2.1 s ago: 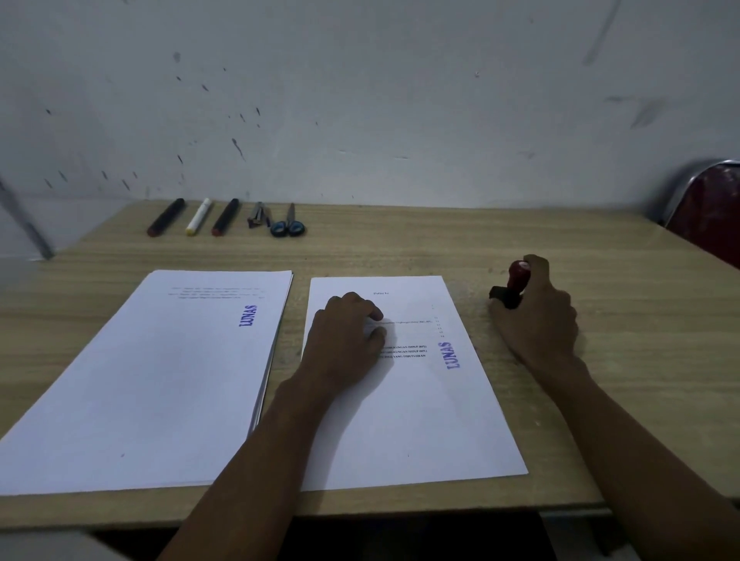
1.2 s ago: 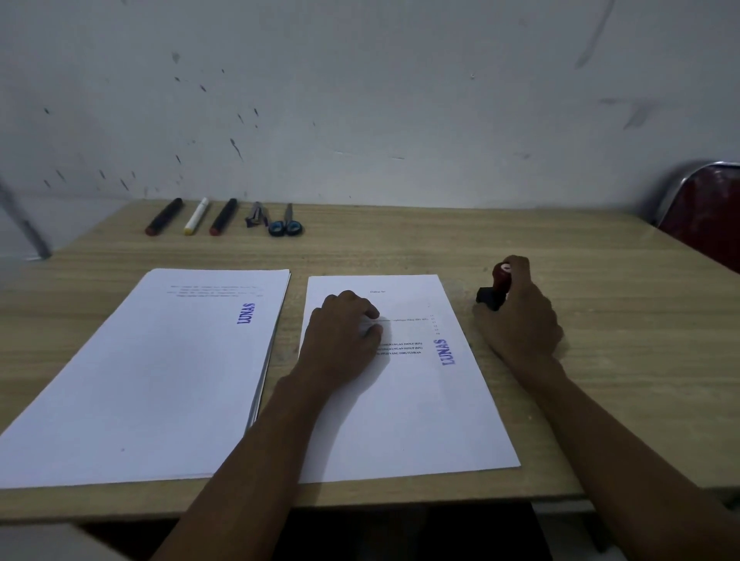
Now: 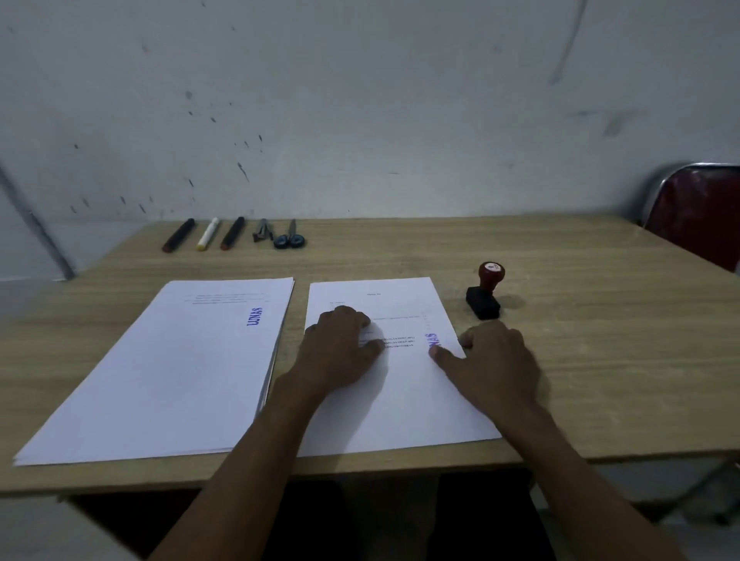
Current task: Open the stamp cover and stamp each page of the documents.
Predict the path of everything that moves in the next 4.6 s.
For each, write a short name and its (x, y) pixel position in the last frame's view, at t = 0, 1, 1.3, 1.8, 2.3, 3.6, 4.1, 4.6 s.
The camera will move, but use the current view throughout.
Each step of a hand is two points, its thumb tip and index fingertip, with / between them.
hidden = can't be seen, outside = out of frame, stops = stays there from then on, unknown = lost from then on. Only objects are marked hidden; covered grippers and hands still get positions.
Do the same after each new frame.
table of contents sheet: (387, 361) (387, 347) (385, 342) (345, 285) (196, 341) (188, 358) stops
left hand: (380, 338)/(369, 319) (340, 315)/(312, 294) (335, 309)/(307, 289) (273, 271)/(272, 281) (129, 316)/(116, 331) (171, 313)/(150, 290) (358, 298)/(356, 282) (412, 306)/(409, 291)
right hand: (432, 343)/(464, 359) (453, 334)/(463, 341) (460, 320)/(467, 320) (418, 280)/(423, 290) (271, 334)/(283, 341) (258, 332)/(279, 314) (441, 291)/(456, 275) (470, 279)/(499, 265)

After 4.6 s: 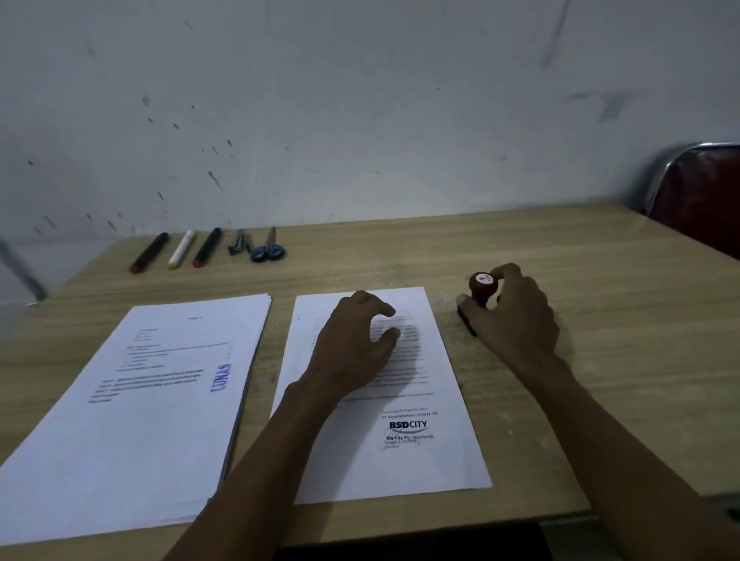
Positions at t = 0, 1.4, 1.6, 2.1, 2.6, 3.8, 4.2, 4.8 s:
red-handled rubber stamp: (480, 296) (438, 376) (436, 375) (437, 375) (436, 375) (490, 286) (482, 290) (484, 293)
left hand: (397, 329)/(393, 312) (392, 338)/(387, 321) stops
right hand: (460, 294)/(491, 277) (420, 379)/(434, 366) (419, 378)/(433, 364) (419, 380)/(437, 371) (417, 378)/(436, 372) (472, 286)/(481, 272) (467, 292)/(474, 276) (464, 295)/(482, 278)

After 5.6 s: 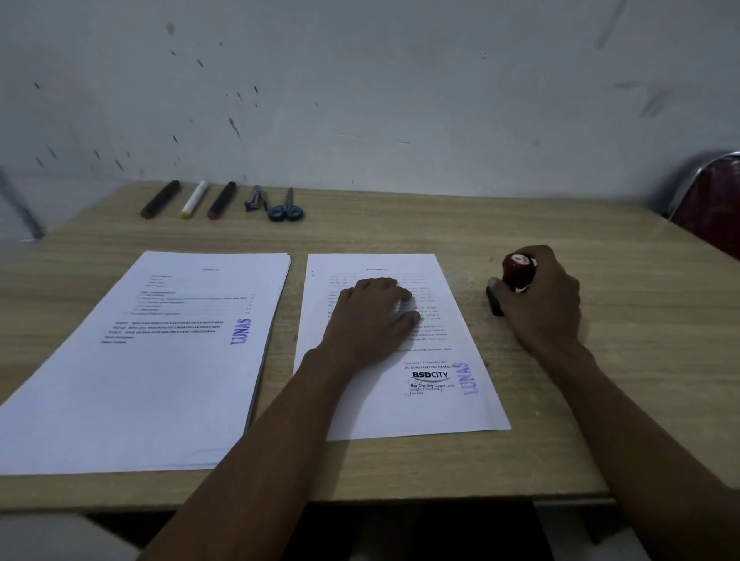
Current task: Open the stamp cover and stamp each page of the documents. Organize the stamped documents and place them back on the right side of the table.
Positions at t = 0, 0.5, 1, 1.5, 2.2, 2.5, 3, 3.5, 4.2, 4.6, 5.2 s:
sheet with BSD City logo: (390, 340) (390, 340) (390, 345) (396, 299) (246, 332) (172, 343) (176, 353) (187, 352) (189, 259) (254, 190) (290, 205)
stack of white documents: (164, 356) (164, 356) (164, 356) (164, 356) (164, 356) (164, 356) (164, 356) (188, 356) (188, 262) (253, 190) (290, 205)
left hand: (418, 310)/(411, 294) (404, 295)/(394, 276) (392, 321)/(367, 302) (353, 285)/(305, 260) (202, 288)/(176, 282) (129, 307)/(85, 290) (132, 301)/(86, 284) (141, 314)/(111, 295) (113, 247)/(99, 206) (177, 203)/(166, 155) (223, 228)/(216, 188)
right hand: (491, 279)/(516, 257) (454, 332)/(476, 339) (468, 341)/(469, 319) (487, 299)/(477, 301) (336, 322)/(347, 347) (254, 329)/(272, 345) (236, 333)/(269, 315) (248, 348)/(272, 318) (275, 264)/(260, 232) (347, 217)/(336, 176) (369, 243)/(362, 210)

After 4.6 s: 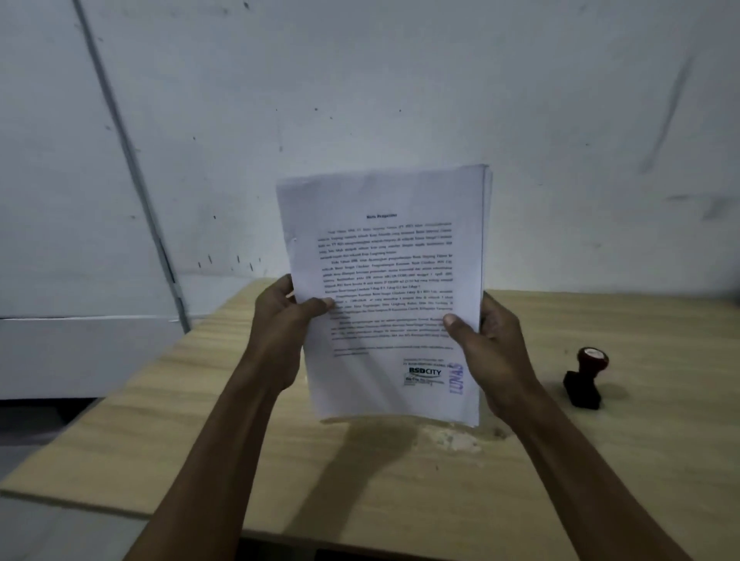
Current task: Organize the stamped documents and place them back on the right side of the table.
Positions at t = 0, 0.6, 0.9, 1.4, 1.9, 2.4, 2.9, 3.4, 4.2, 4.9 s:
sheet with BSD City logo: (387, 298) (406, 308) (407, 311) (470, 307) (617, 285) (715, 330) (732, 350) (733, 342) (734, 344) (736, 333)
stack of white documents: (387, 298) (407, 308) (408, 311) (471, 306) (620, 284) (717, 329) (733, 349) (734, 341) (734, 344) (736, 333)
left hand: (330, 304)/(328, 274) (357, 321)/(353, 294) (357, 339)/(357, 316) (422, 306)/(400, 278) (568, 276)/(555, 264) (668, 310)/(636, 291) (689, 334)/(665, 321) (696, 327)/(694, 320) (706, 318)/(693, 323) (719, 294)/(708, 293)
right hand: (445, 315)/(441, 289) (460, 335)/(455, 310) (460, 355)/(453, 330) (539, 311)/(530, 290) (690, 275)/(683, 278) outside outside outside outside outside

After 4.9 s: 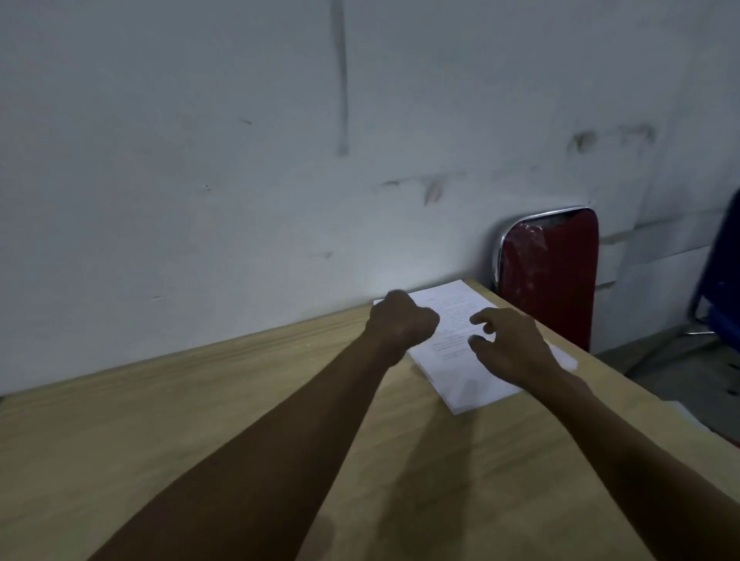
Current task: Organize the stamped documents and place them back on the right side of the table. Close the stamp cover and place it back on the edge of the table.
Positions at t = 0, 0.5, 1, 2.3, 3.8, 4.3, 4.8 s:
red-handled rubber stamp: outside outside outside outside outside (222, 519) (328, 375)
black stamp cover: outside outside outside outside outside (212, 559) (322, 401)
left hand: (426, 317)/(415, 320) (240, 379)/(240, 369) outside/(89, 560) outside outside (265, 545)/(276, 479) (337, 416)/(317, 346)
right hand: (470, 336)/(471, 317) (294, 514)/(290, 440) outside/(237, 554) outside outside (226, 514)/(243, 450) (327, 370)/(344, 339)

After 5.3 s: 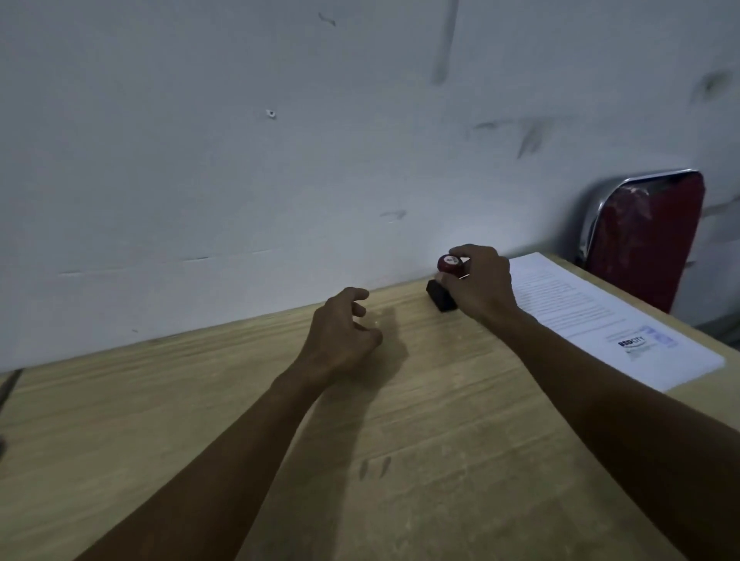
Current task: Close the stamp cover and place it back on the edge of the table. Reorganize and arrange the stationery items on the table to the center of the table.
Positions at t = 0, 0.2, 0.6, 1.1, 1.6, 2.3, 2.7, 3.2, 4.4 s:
blue-handled scissors: (6, 399) (6, 399) (6, 399) (6, 399) (6, 399) (6, 399) (9, 433) (23, 469) outside
left hand: (380, 331)/(369, 289) (377, 327)/(365, 287) (374, 328)/(363, 288) (324, 368)/(313, 317) (19, 485)/(33, 448) outside outside outside outside
right hand: (437, 276)/(448, 255) (432, 269)/(443, 249) (427, 273)/(451, 238) (392, 334)/(403, 310) (145, 461)/(134, 466) outside outside outside outside

